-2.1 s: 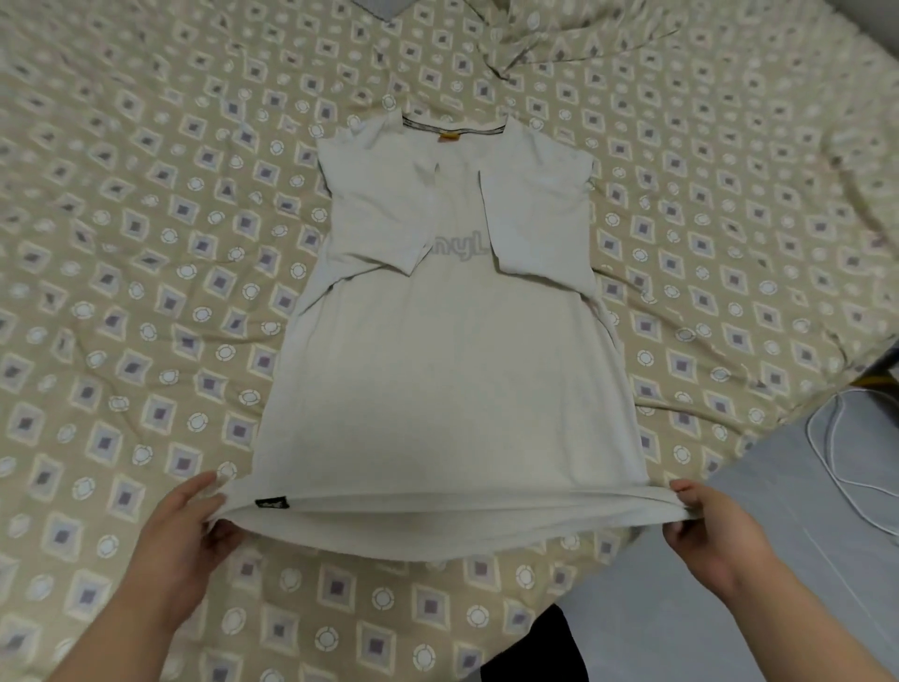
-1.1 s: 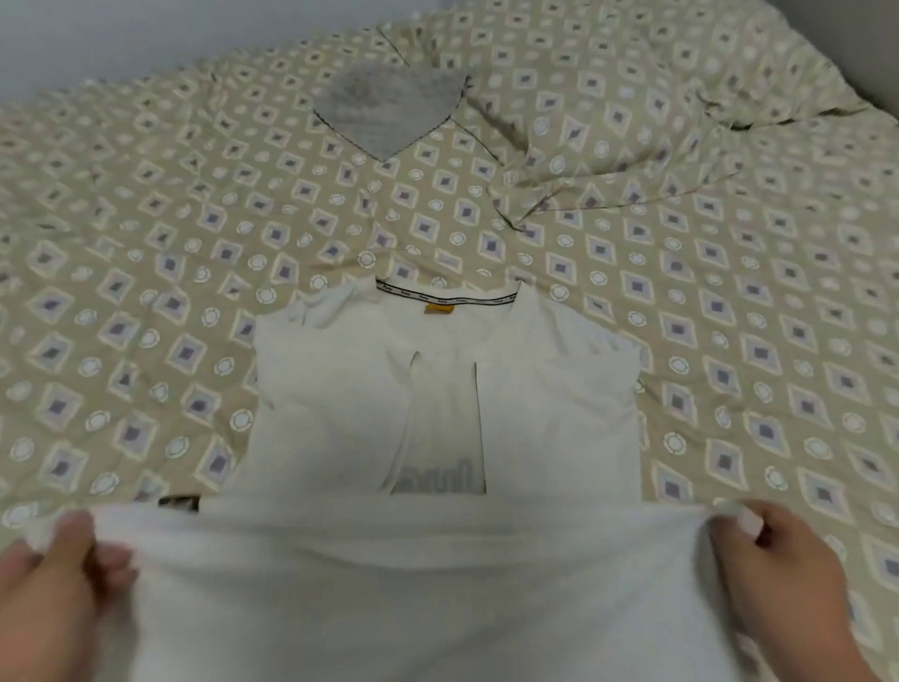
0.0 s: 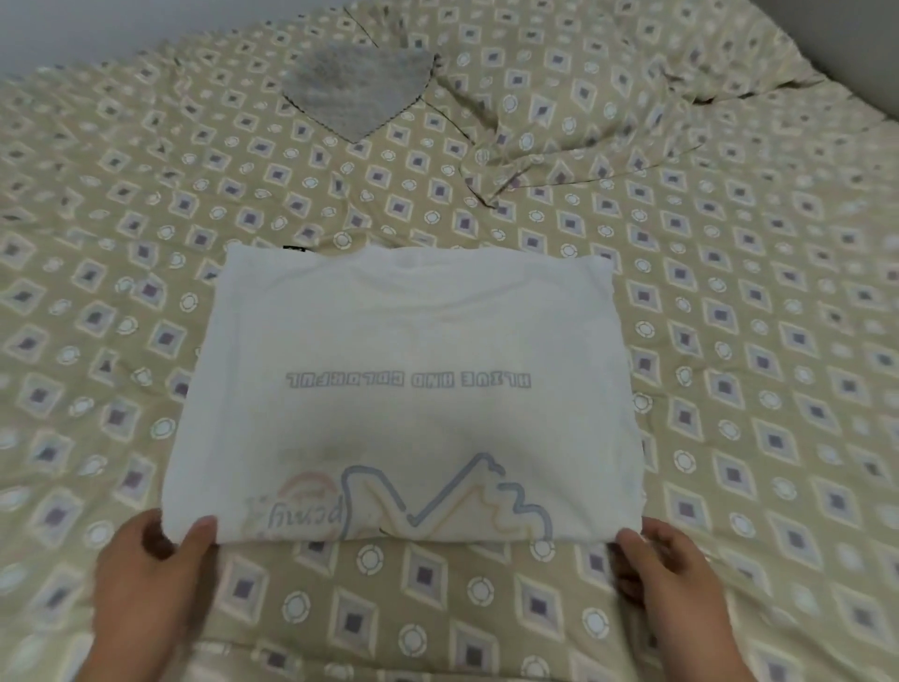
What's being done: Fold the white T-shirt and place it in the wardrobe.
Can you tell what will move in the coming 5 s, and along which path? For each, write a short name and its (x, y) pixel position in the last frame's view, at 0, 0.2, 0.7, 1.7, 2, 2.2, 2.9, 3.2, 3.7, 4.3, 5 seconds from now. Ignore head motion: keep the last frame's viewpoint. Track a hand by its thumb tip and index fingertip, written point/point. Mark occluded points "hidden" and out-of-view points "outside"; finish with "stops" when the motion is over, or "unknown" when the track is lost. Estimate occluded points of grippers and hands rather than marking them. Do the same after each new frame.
white T-shirt: (414, 394) (408, 394) (402, 405) outside outside outside (368, 657) (365, 662) (371, 643) (369, 653) (379, 603)
left hand: (214, 518)/(195, 530) (200, 515)/(204, 514) (193, 544)/(202, 520) unknown
right hand: (620, 537)/(622, 530) (601, 522)/(607, 510) (590, 540)/(587, 532) unknown

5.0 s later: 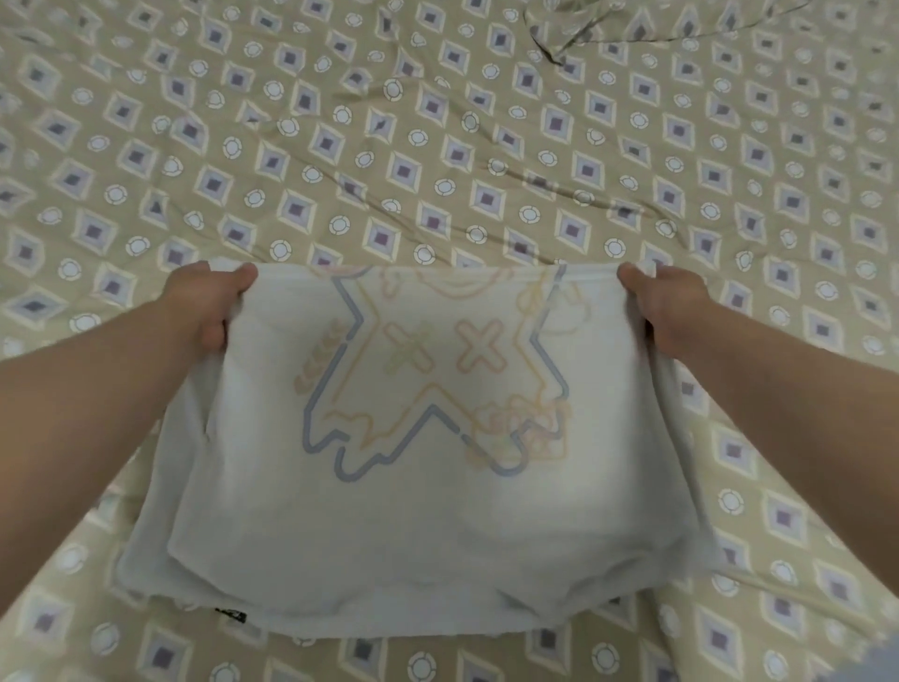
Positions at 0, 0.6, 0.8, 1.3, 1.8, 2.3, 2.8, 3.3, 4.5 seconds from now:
white T-shirt: (428, 443) (429, 445) (430, 447) (407, 440) (410, 430) (411, 412) (357, 438) (294, 429) (281, 437)
left hand: (260, 266)/(237, 263) (241, 360)/(237, 361) (261, 368)/(219, 340) (475, 579)/(452, 435) (605, 510)/(618, 434) (707, 408)/(633, 363) (410, 303)/(418, 295) (194, 308)/(215, 278) (192, 543)/(188, 519)
right hand: (622, 256)/(628, 267) (619, 397)/(620, 411) (637, 398)/(640, 427) (643, 497)/(649, 491) (656, 488)/(670, 454) (632, 535)/(616, 474) (370, 514)/(358, 433) (131, 534)/(151, 447) (353, 571)/(353, 556)

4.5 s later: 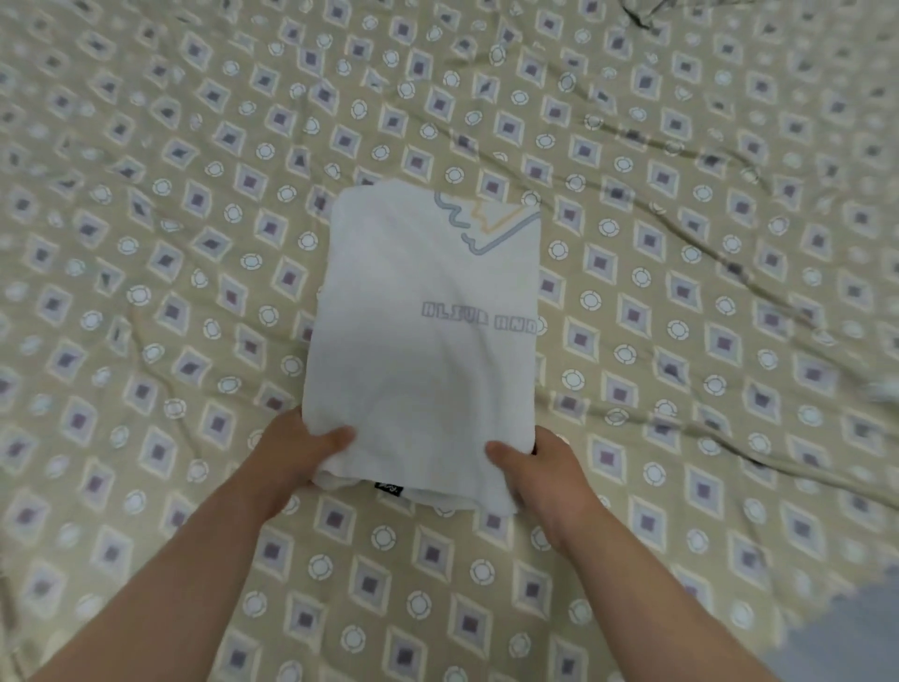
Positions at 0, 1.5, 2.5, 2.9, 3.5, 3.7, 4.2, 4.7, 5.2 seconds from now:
white T-shirt: (426, 345) (457, 537) (456, 508) (456, 506) (459, 505) (458, 502) (455, 508) (461, 521) outside
left hand: (356, 428)/(347, 411) (369, 513)/(364, 515) (442, 545)/(424, 472) (438, 543)/(425, 472) (439, 538)/(422, 470) (439, 537)/(423, 469) (425, 538)/(395, 471) (377, 510)/(377, 504) outside/(400, 655)
right hand: (493, 448)/(491, 439) (543, 494)/(553, 502) (482, 515)/(496, 453) (480, 510)/(495, 450) (480, 511)/(495, 451) (480, 511)/(495, 451) (523, 504)/(555, 454) (563, 510)/(559, 521) outside

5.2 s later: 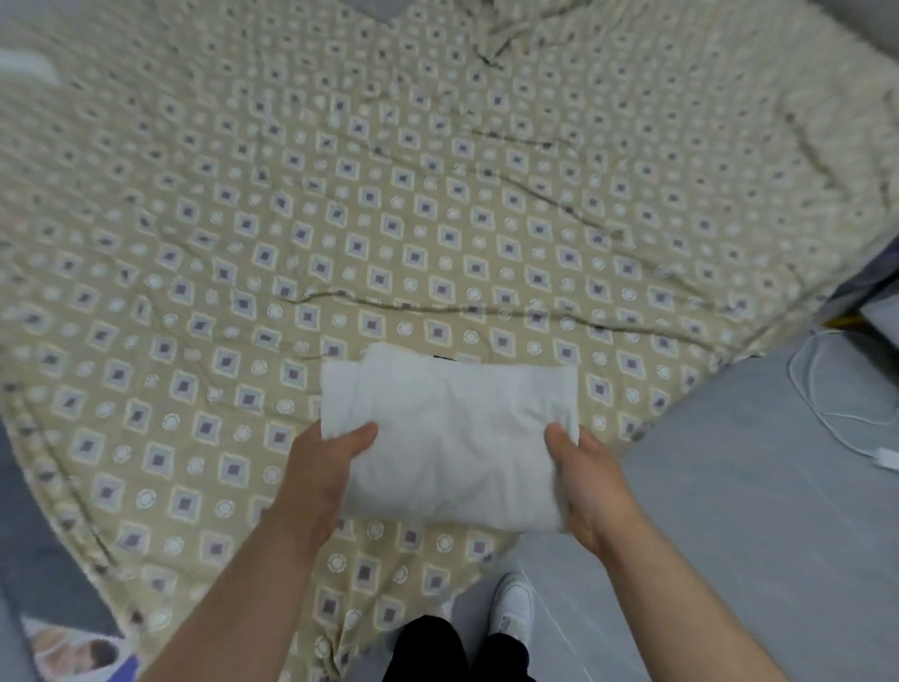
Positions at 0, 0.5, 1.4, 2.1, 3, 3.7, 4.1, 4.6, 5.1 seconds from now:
white T-shirt: (452, 440) outside hidden hidden hidden hidden hidden hidden hidden
left hand: (378, 422)/(370, 410) (775, 272)/(794, 226) unknown
right hand: (550, 428)/(534, 425) outside unknown

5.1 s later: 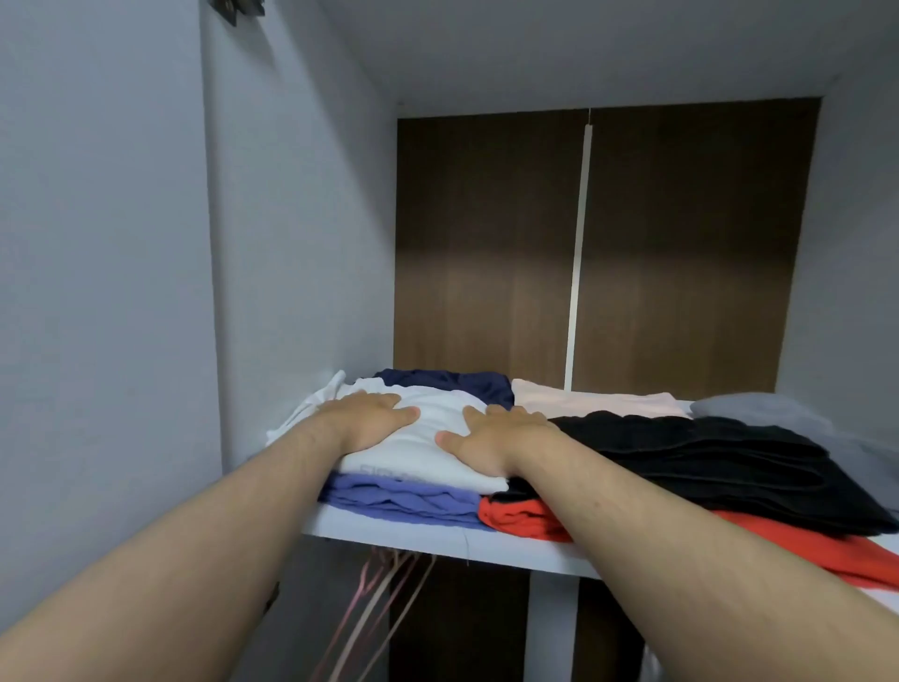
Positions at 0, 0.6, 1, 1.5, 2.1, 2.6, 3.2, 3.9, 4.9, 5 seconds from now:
white T-shirt: (414, 439) (411, 438) (382, 484) (382, 484) (382, 484) (382, 484) (382, 484) (382, 484) hidden hidden
left wardrobe door, plain white: (105, 309) (105, 309) (105, 309) (105, 309) (105, 309) (105, 309) (105, 309) (53, 483) (375, 460) (379, 451)
right wardrobe door with black handle: outside outside outside outside outside outside outside outside (882, 469) (884, 464)
left hand: (419, 408)/(400, 398) (381, 427)/(373, 458) (466, 676)/(462, 599) unknown
right hand: (440, 432)/(467, 407) (475, 430)/(501, 452) outside/(612, 649) unknown

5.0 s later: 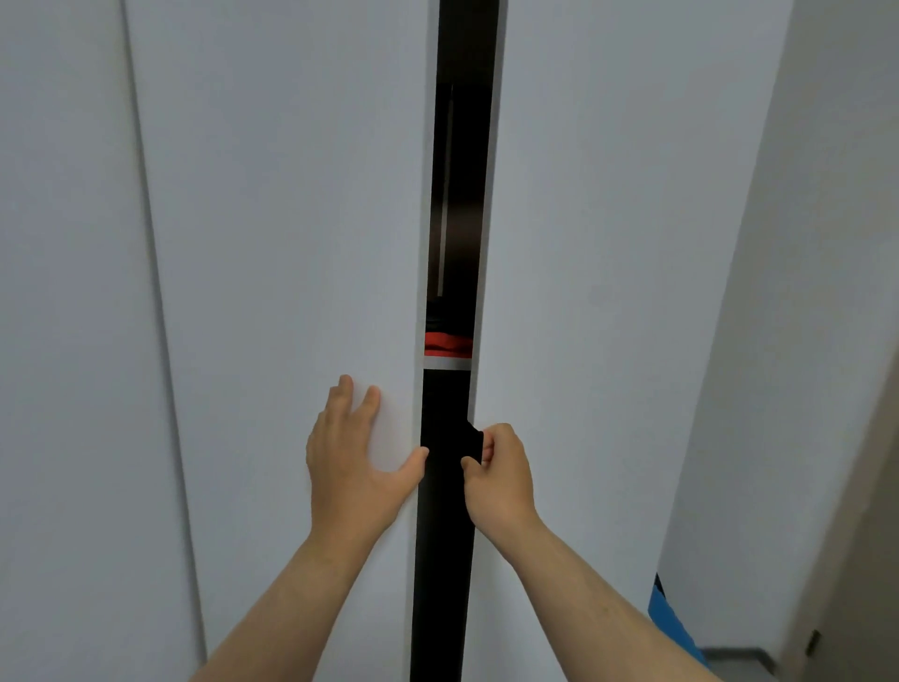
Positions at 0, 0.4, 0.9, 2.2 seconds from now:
left wardrobe door, plain white: (295, 330) (301, 319) (303, 288) (308, 298)
right wardrobe door with black handle: (597, 330) (584, 328) (584, 290) (588, 308)
left hand: (424, 446)/(372, 386) (422, 441)/(396, 378) (406, 407)/(394, 355) (400, 413)/(396, 368)
right hand: (475, 462)/(478, 457) (472, 456)/(476, 450) (491, 413)/(505, 360) (493, 421)/(503, 374)

